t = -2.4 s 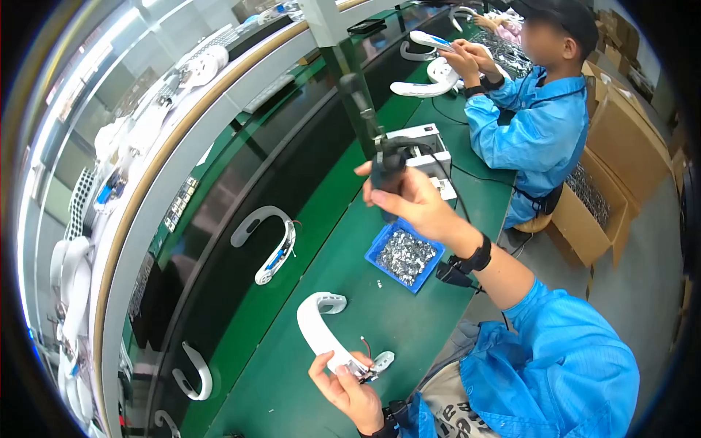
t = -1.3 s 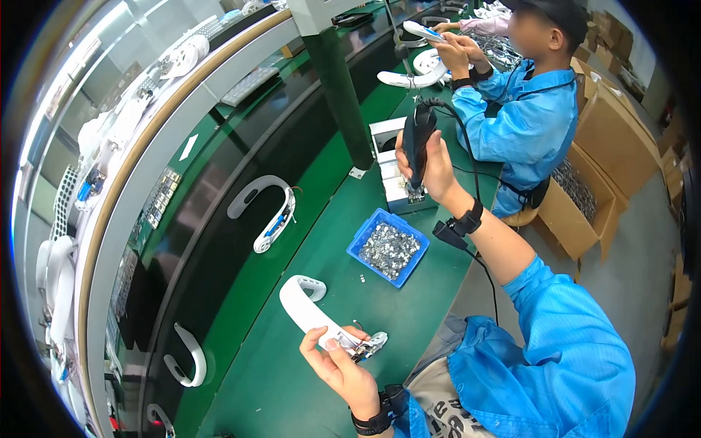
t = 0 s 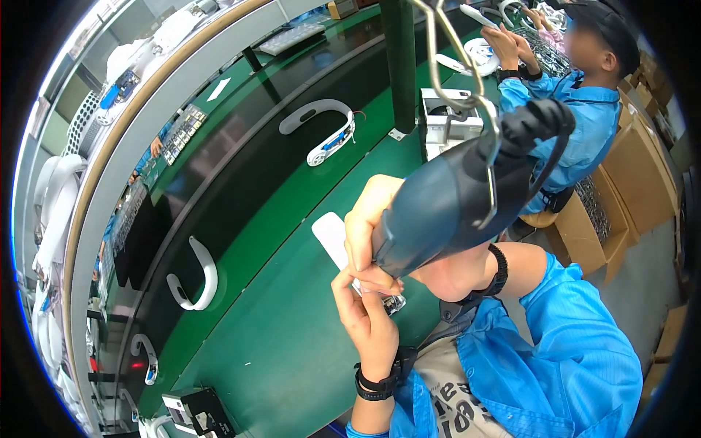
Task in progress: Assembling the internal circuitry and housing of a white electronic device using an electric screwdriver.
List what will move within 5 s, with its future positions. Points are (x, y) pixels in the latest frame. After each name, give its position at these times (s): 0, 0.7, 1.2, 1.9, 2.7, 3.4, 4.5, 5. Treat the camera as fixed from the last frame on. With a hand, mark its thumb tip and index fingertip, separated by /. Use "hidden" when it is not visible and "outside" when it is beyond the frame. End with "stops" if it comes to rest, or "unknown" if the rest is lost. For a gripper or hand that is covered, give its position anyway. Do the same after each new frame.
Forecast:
dark electric screwdriver: (449, 203) (395, 231) (498, 115) (477, 113) (512, 191) (462, 207) (483, 190) (488, 195)
white curved neck fan: (331, 235) (330, 222) (347, 238) (346, 238) (354, 236) stops
left hand: (367, 282)/(355, 264) (365, 284)/(358, 266) (369, 278)/(365, 262) (373, 284)/(360, 263) (394, 285)/(372, 256) (390, 286)/(373, 262) (399, 288)/(403, 283) (407, 293)/(385, 260)
right hand: (521, 197)/(359, 268) (442, 252)/(360, 273) (529, 110)/(473, 111) (501, 107)/(455, 117) (583, 187)/(459, 221) (553, 196)/(422, 235) (562, 183)/(437, 223) (564, 193)/(454, 216)

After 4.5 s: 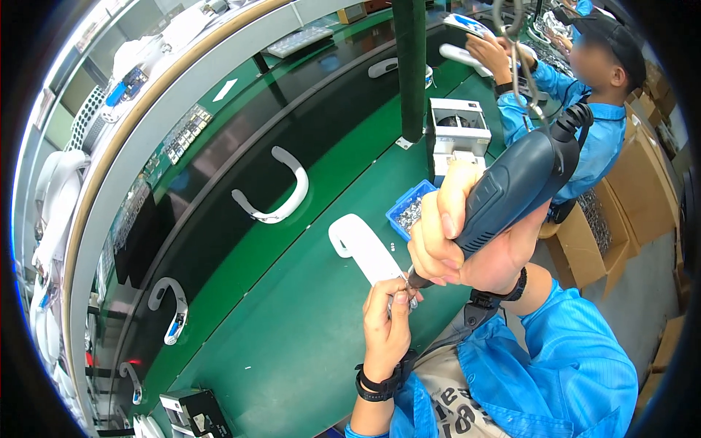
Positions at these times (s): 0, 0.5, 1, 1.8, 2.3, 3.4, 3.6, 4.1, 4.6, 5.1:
dark electric screwdriver: (506, 194) (513, 200) (505, 209) (454, 255) (393, 269) (370, 231) stops
white curved neck fan: (360, 241) (362, 238) (359, 241) (347, 247) (328, 258) (280, 297) (282, 300) (285, 301) (283, 304) (287, 300)
left hand: (404, 290)/(408, 286) (413, 295)/(391, 262) (407, 302)/(386, 266) (398, 310)/(372, 280) (385, 328)/(352, 281) (308, 359)/(297, 313) (310, 362)/(300, 318) (310, 361)/(300, 319) (311, 363)/(302, 320) (314, 362)/(299, 309)
right hand: (572, 191)/(456, 225) (573, 201)/(471, 219) (569, 210)/(458, 228) (411, 257)/(370, 303) (463, 314)/(324, 299) (364, 329)/(352, 317) (360, 324)/(343, 309) (345, 347)/(335, 346) (334, 374)/(336, 374) (334, 356)/(331, 351)

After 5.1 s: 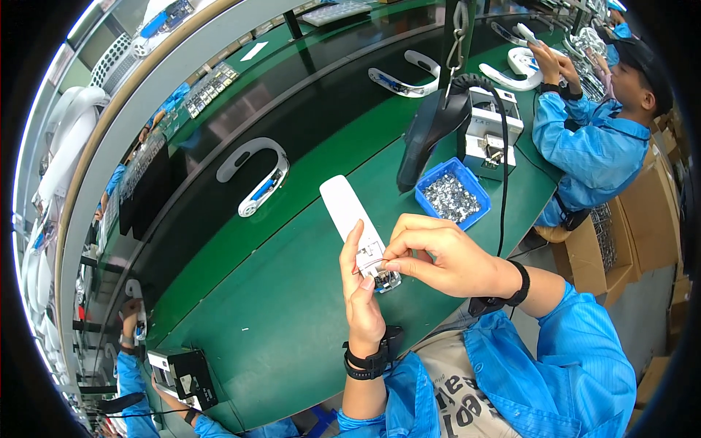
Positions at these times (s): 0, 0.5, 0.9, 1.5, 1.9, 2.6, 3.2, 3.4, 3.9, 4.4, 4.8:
white curved neck fan: (345, 208) (350, 208) (350, 207) (350, 206) (352, 205) (339, 219) (332, 228) (333, 232) (337, 231) (322, 244) (314, 250)
left hand: (372, 278)/(351, 225) (379, 281)/(335, 228) (377, 290)/(329, 230) (376, 280)/(336, 231) (379, 275)/(353, 234) (360, 290)/(352, 262) (349, 312)/(340, 267) (342, 315)/(340, 277) (346, 315)/(343, 280) (329, 323)/(328, 286) (323, 327)/(322, 297)
right hand: (396, 269)/(392, 264) (393, 272)/(388, 268) (389, 272)/(382, 264) (393, 271)/(388, 264) (394, 277)/(388, 270) (383, 285)/(372, 274) (367, 305)/(354, 298) (362, 315)/(352, 308) (359, 317)/(349, 308) (333, 324)/(317, 280) (321, 331)/(306, 304)

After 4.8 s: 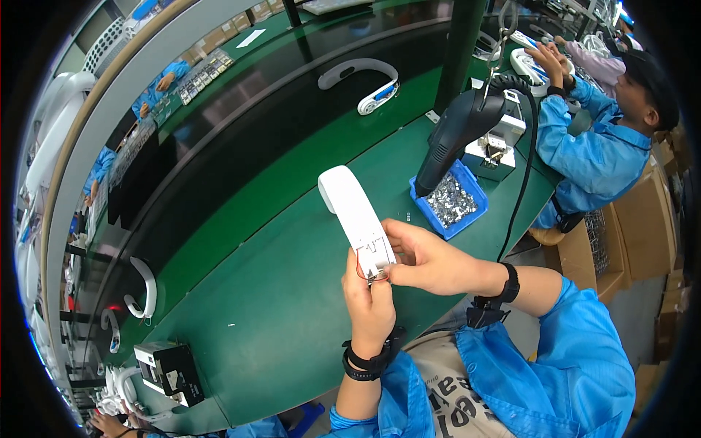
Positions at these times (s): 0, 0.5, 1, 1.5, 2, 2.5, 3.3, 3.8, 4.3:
white curved neck fan: (350, 203) (286, 172) (399, 75) stops
white curved neck fan: (388, 71) (388, 71) (413, 36) (408, 36) outside (152, 280) (205, 312) (260, 267) (249, 264)
left hand: (381, 272)/(379, 238) (301, 238)/(306, 223) (370, 96)/(370, 78) (386, 82)/(372, 79) (366, 44)/(369, 58) (266, 265)/(273, 259) (279, 311)/(243, 280) (314, 309)/(310, 258) (317, 303)/(308, 256)
right hand: (384, 273)/(363, 245) (394, 289)/(385, 275) (394, 283)/(388, 276) (388, 280)/(378, 272) (397, 269)/(390, 266) (421, 223)/(414, 214) (421, 204)/(421, 199) (378, 277)/(370, 270) (326, 298)/(329, 293)

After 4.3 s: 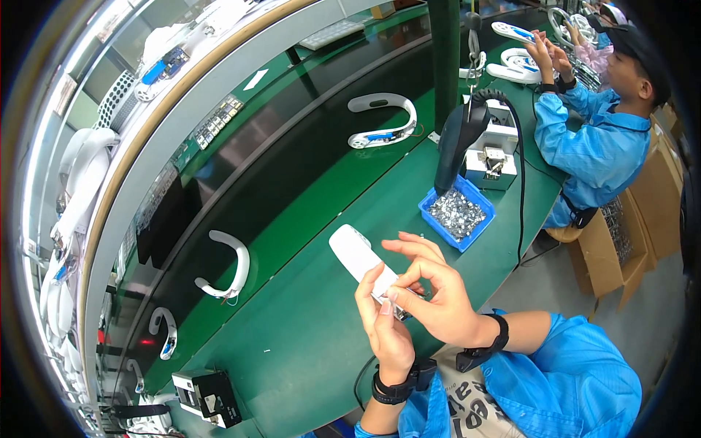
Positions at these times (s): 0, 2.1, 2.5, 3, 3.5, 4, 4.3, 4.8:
dark electric screwdriver: (457, 140) (547, 129) (534, 155) (520, 166) (485, 183) (523, 119) (512, 120) (579, 156)
white curved neck fan: (357, 254) (428, 203) (406, 203) (400, 201) (425, 196) (448, 192) (446, 193) (430, 207)
left hand: (387, 300)/(373, 264) (408, 271)/(404, 257) (409, 270)/(403, 257) (414, 270)/(411, 261) (412, 278)/(411, 271) (420, 273)/(410, 255) (419, 273)/(409, 260) (434, 266)/(424, 251)
right hand: (393, 295)/(396, 291) (592, 128)/(518, 125) (589, 129)/(440, 233) (566, 157)/(410, 228) (546, 185)/(426, 247) (551, 114)/(502, 123) (533, 106)/(493, 129) (627, 168)/(526, 191)

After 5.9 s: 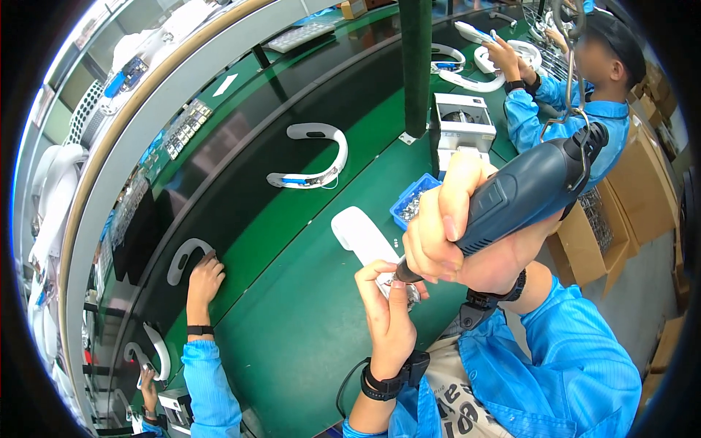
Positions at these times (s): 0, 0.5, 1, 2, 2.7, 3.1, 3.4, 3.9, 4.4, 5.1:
dark electric screwdriver: (513, 199) (507, 203) (511, 186) (524, 179) (541, 193) (529, 200) (528, 193) (546, 192) (541, 210) (534, 215)
left hand: (399, 278)/(392, 265) (402, 278)/(393, 266) (401, 287)/(387, 268) (412, 280)/(411, 280) (427, 288)/(398, 259) (413, 282)/(399, 270) (409, 281)/(399, 275) (394, 279)/(400, 280) (384, 277)/(396, 285) (394, 295)/(401, 262)
right hand: (591, 193)/(462, 234) (581, 195)/(454, 232) (584, 168)/(480, 201) (582, 168)/(502, 192) (595, 176)/(515, 205) (586, 184)/(508, 209) (585, 173)/(508, 203) (594, 170)/(525, 202) (591, 193)/(513, 220) (592, 205)/(505, 225)

